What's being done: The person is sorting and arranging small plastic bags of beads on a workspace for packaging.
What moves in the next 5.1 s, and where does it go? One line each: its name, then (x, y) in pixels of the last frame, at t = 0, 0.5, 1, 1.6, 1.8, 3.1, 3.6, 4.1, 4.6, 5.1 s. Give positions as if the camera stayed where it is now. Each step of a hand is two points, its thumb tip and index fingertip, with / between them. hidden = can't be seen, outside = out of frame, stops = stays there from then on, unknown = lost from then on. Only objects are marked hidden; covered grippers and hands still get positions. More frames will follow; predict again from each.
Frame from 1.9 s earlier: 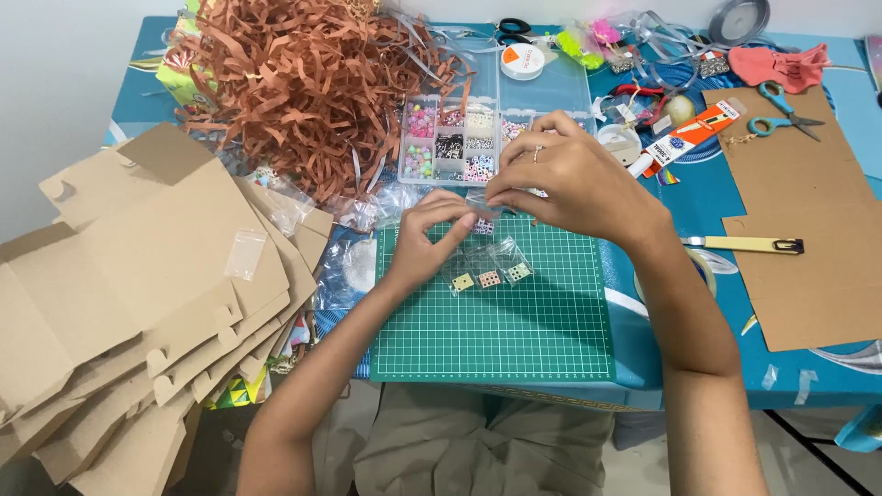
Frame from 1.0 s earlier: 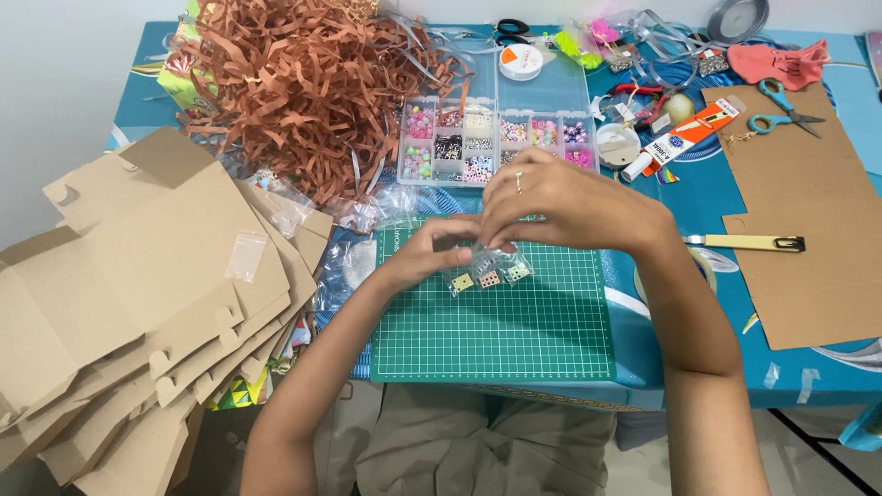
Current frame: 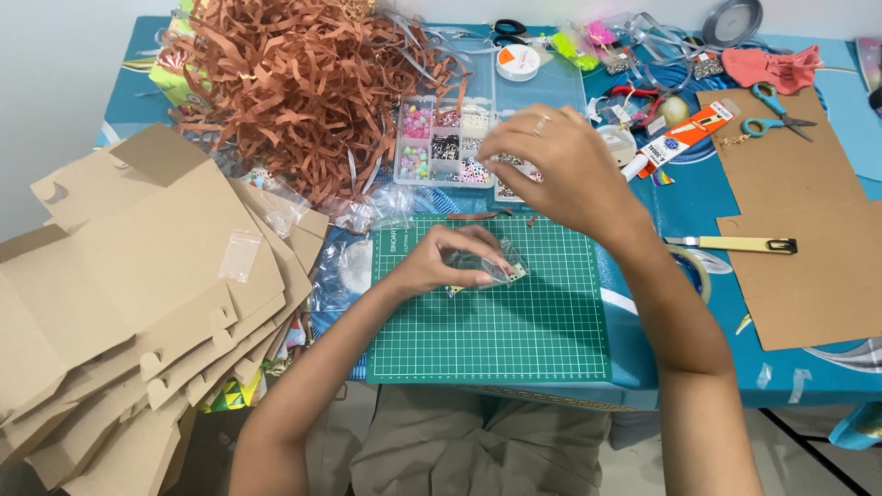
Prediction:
small clear plastic bag of letter beads: (491, 270) (483, 273) (482, 275) (484, 275) (484, 276) (485, 276) (468, 232) (470, 226) (497, 288) (493, 289)
small white letter bead: hidden hidden hidden hidden hidden hidden (472, 147) (468, 203) hidden hidden
left hand: (493, 282)/(506, 259) (495, 281)/(506, 262) (494, 285)/(507, 263) (496, 285)/(508, 261) (497, 286)/(508, 263) (497, 283)/(509, 262) (473, 228)/(485, 217) (469, 225)/(480, 206) (499, 299)/(511, 288) (499, 305)/(514, 282)
right hand: (488, 167)/(479, 159) (490, 162)/(477, 169) (486, 166)/(474, 166) (469, 169)/(469, 166) (470, 172)/(468, 171) (470, 176)/(469, 175) (472, 152)/(471, 150) (477, 203)/(463, 199) (481, 163)/(474, 158) (486, 164)/(473, 169)

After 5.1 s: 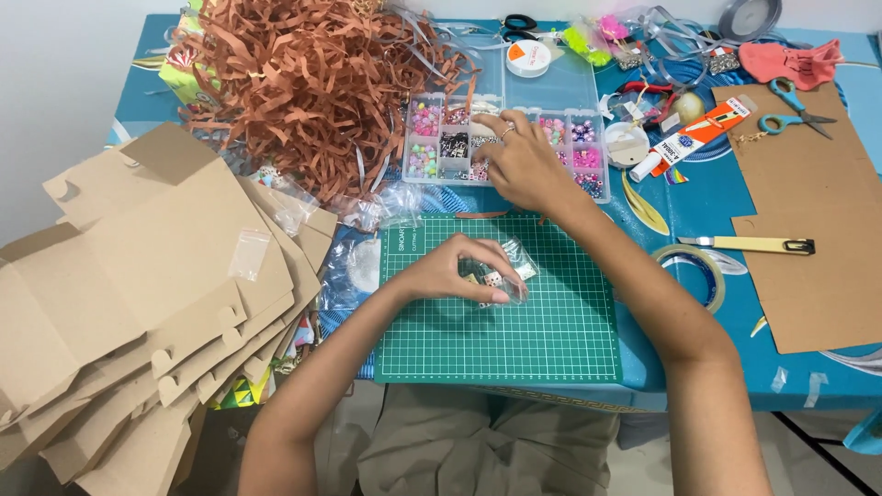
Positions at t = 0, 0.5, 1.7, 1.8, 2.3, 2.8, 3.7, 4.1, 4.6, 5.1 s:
small clear plastic bag of letter beads: (503, 289) (504, 289) (503, 292) (503, 292) (503, 291) (500, 288) (480, 232) (492, 218) (488, 228) (490, 226)
left hand: (509, 306)/(524, 282) (508, 307)/(522, 284) (510, 308)/(523, 286) (510, 307)/(523, 288) (510, 306)/(522, 286) (513, 298)/(523, 278) (477, 220)/(493, 208) (499, 231)/(508, 207) (502, 243)/(501, 232) (499, 240)/(502, 225)
right hand: (496, 161)/(482, 167) (492, 165)/(479, 166) (498, 158)/(488, 163) (494, 160)/(487, 164) (493, 167)/(486, 165) (488, 170)/(486, 168) (495, 223)/(481, 216) (502, 198)/(506, 200) (493, 214)/(498, 212) (498, 213)/(502, 210)

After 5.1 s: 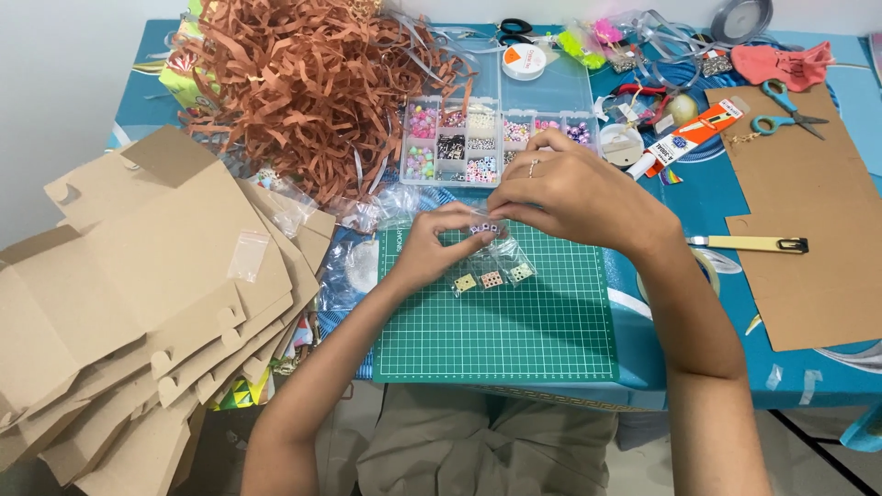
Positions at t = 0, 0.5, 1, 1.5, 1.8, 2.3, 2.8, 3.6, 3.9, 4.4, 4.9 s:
small clear plastic bag of letter beads: (485, 226) (488, 227) (492, 235) (489, 249) (489, 251) (500, 248) (495, 232) (493, 234) (498, 240) (492, 238) (494, 225)
left hand: (494, 240)/(497, 225) (486, 232)/(491, 223) (486, 233)/(510, 251) (487, 256)/(518, 246) (485, 260)/(517, 244) (498, 252)/(492, 274) (493, 240)/(499, 235) (492, 240)/(493, 232) (490, 239)/(494, 245) (486, 231)/(495, 233) (488, 233)/(501, 227)
right hand: (492, 212)/(497, 210) (489, 219)/(492, 216) (505, 209)/(508, 211) (490, 228)/(500, 232) (485, 234)/(493, 233) (494, 231)/(496, 228) (492, 220)/(497, 218) (491, 217)/(492, 213) (492, 216)/(492, 213) (489, 216)/(491, 215) (492, 208)/(498, 208)

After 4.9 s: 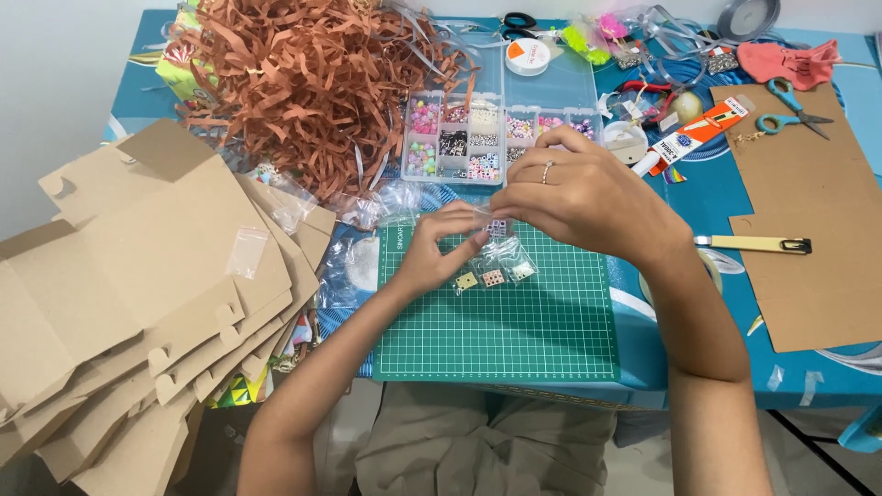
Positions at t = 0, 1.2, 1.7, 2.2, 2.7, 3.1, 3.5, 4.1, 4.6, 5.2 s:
small clear plastic bag of letter beads: (496, 225) (498, 230) (491, 231) (486, 243) (485, 235) (493, 221) (495, 216) (487, 230) (476, 233) (485, 235)
left hand: (489, 232)/(502, 226) (490, 231)/(489, 239) (481, 228)/(489, 222) (482, 236)/(486, 232) (475, 229)/(485, 231) (477, 223)/(487, 226) (484, 226)/(484, 227) (487, 230)/(492, 224) (493, 237)/(493, 230) (492, 235)/(494, 235)
right hand: (495, 208)/(501, 208) (489, 209)/(503, 211) (490, 210)/(501, 211) (480, 225)/(481, 222) (491, 212)/(498, 213) (505, 202)/(515, 205) (501, 204)/(513, 208) (489, 213)/(500, 214) (482, 224)/(484, 221) (489, 221)/(493, 223)

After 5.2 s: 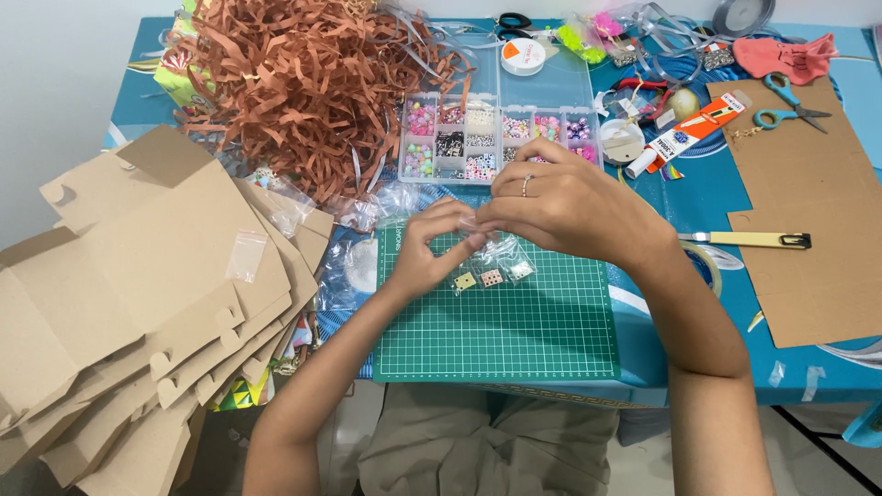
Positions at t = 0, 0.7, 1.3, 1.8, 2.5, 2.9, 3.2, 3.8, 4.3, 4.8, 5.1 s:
small clear plastic bag of letter beads: (481, 234) (476, 235) (487, 224) (489, 217) (486, 219) (485, 231) (492, 269) (494, 274) (496, 281) stops
left hand: (488, 235)/(490, 235) (474, 231)/(478, 232) (476, 223)/(485, 222) (479, 224)/(483, 219) (489, 233)/(484, 225) (480, 248)/(488, 224) (484, 265)/(506, 247) (495, 297)/(514, 266) (497, 299)/(513, 276) stops
right hand: (484, 221)/(488, 222) (481, 221)/(486, 221) (492, 212)/(499, 211) (499, 204)/(507, 208) (494, 207)/(507, 209) (492, 210)/(501, 213) (490, 260)/(493, 257) (491, 238)/(484, 229) (484, 159)/(471, 163) stops

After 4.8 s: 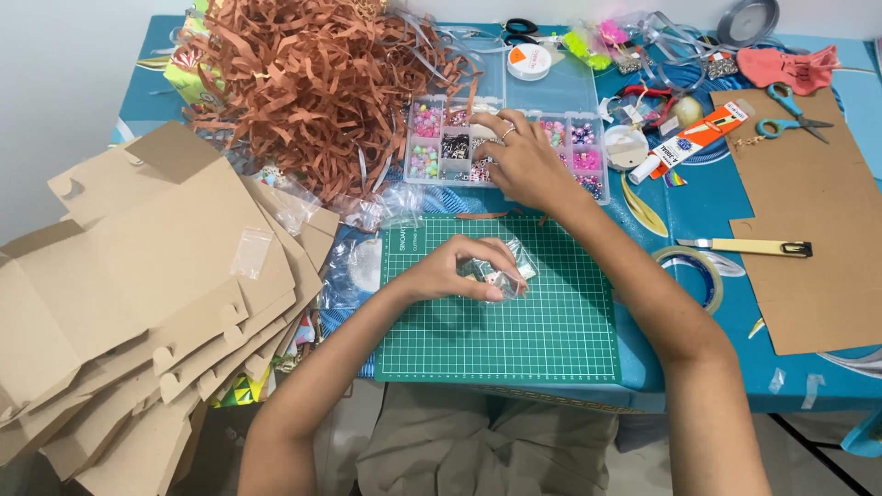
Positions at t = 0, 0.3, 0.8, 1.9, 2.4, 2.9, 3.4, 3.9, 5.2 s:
small clear plastic bag of letter beads: (503, 285) (504, 283) (500, 280) (501, 283) (502, 283) (502, 285) (495, 271) (489, 255) (489, 240)
left hand: (504, 303)/(523, 279) (505, 300)/(523, 278) (503, 299)/(521, 277) (504, 303)/(524, 281) (504, 303)/(524, 281) (505, 303)/(523, 280) (503, 286)/(519, 258) (486, 254)/(497, 230) (504, 248)/(508, 241)
right hand: (491, 165)/(482, 162) (494, 163)/(482, 167) (494, 161)/(489, 161) (500, 171)/(480, 170) (497, 169)/(487, 161) (490, 174)/(483, 170) (483, 158)/(487, 161) (497, 242)/(492, 238) (507, 234)/(496, 230)

